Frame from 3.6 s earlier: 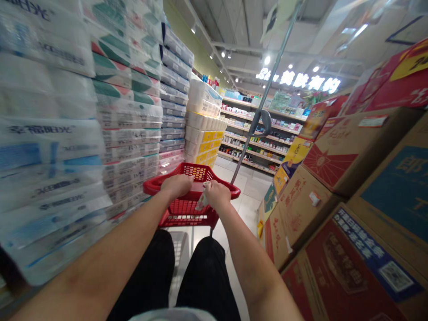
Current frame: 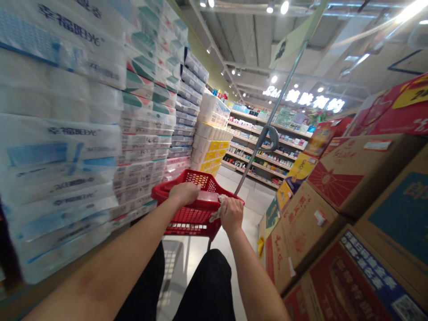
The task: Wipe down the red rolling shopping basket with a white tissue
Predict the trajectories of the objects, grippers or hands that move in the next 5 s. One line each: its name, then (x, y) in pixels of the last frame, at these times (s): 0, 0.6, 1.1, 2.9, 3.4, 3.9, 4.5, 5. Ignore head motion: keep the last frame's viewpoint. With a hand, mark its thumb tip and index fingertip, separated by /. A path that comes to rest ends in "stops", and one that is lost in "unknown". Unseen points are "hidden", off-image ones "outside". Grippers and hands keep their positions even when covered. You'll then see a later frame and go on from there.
white tissue: (218, 211) (220, 209) (219, 214) (226, 222) (220, 214) (220, 215) (222, 221) (223, 221)
right hand: (226, 200)/(223, 199) (228, 201)/(225, 202) (229, 199)/(226, 206) stops

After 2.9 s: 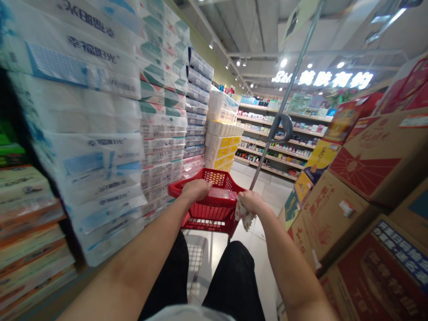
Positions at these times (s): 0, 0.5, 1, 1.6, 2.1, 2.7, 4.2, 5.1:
white tissue: (243, 214) (237, 207) (237, 207) (240, 214) (240, 214) (238, 213) (235, 212) (228, 206)
right hand: (241, 198)/(243, 200) (244, 196)/(242, 201) (245, 197)/(243, 202) (241, 200)/(242, 203) (243, 199)/(243, 201) (243, 197)/(243, 202) (240, 195)/(241, 202) (234, 193)/(234, 198)

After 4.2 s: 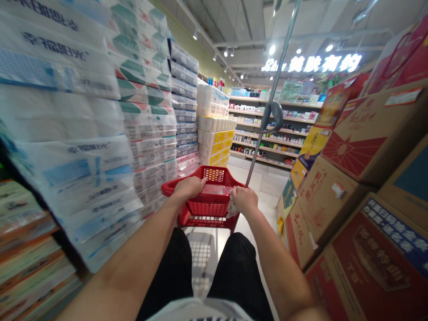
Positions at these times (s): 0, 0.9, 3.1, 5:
white tissue: (231, 206) (223, 201) (225, 201) (216, 196)
right hand: (235, 189)/(236, 195) (228, 187)/(229, 192) (230, 191)/(230, 190) (214, 197)/(212, 187)

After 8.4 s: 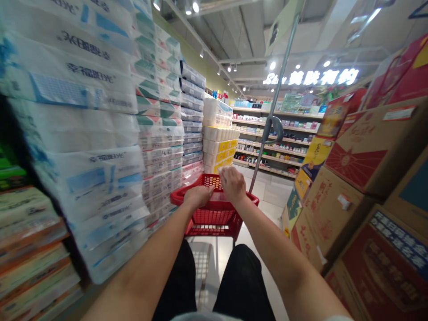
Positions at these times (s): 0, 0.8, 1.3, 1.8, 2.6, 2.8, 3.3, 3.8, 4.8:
white tissue: (223, 176) (218, 199) (214, 198) (216, 192) (214, 193) (216, 189) (215, 189) (215, 196) (211, 192)
right hand: (222, 175)/(223, 174) (219, 204)/(216, 195) (216, 196)/(213, 194) (219, 189)/(219, 195) (213, 192)/(211, 192) (216, 186)/(216, 191) (216, 189)/(215, 190) (214, 196)/(209, 192) (215, 196)/(211, 191)

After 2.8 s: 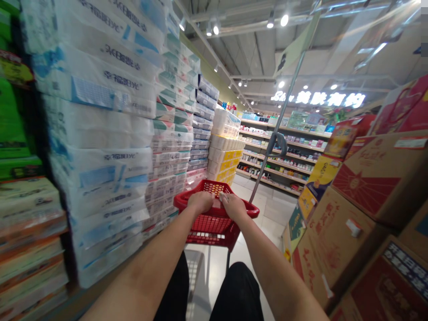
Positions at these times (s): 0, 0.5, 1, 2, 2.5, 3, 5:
white tissue: (221, 198) (220, 198) (220, 205) (217, 200) (202, 200) stops
red rolling shopping basket: (213, 213) (212, 213) (211, 213) (211, 212) (199, 211) stops
left hand: (215, 193)/(209, 200) (215, 194)/(209, 200) (214, 195)/(210, 200) (213, 196)/(210, 200) (200, 192)/(196, 198) stops
right hand: (221, 194)/(220, 199) (221, 198)/(220, 198) (219, 205)/(214, 200) (220, 205)/(216, 199) (205, 206)/(201, 198) (202, 212)/(197, 200) (200, 205)/(199, 202)

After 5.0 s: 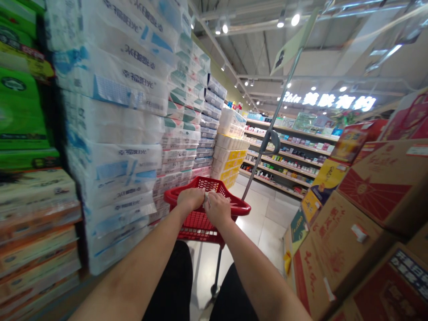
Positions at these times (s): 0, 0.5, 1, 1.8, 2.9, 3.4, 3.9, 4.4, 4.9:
right hand: (208, 202)/(206, 199) (209, 204)/(207, 197) (211, 194)/(211, 197) (211, 195)/(211, 196) (202, 204)/(201, 195) (203, 204)/(202, 196) (205, 210)/(202, 197) (207, 204)/(205, 196) (207, 206)/(206, 196)

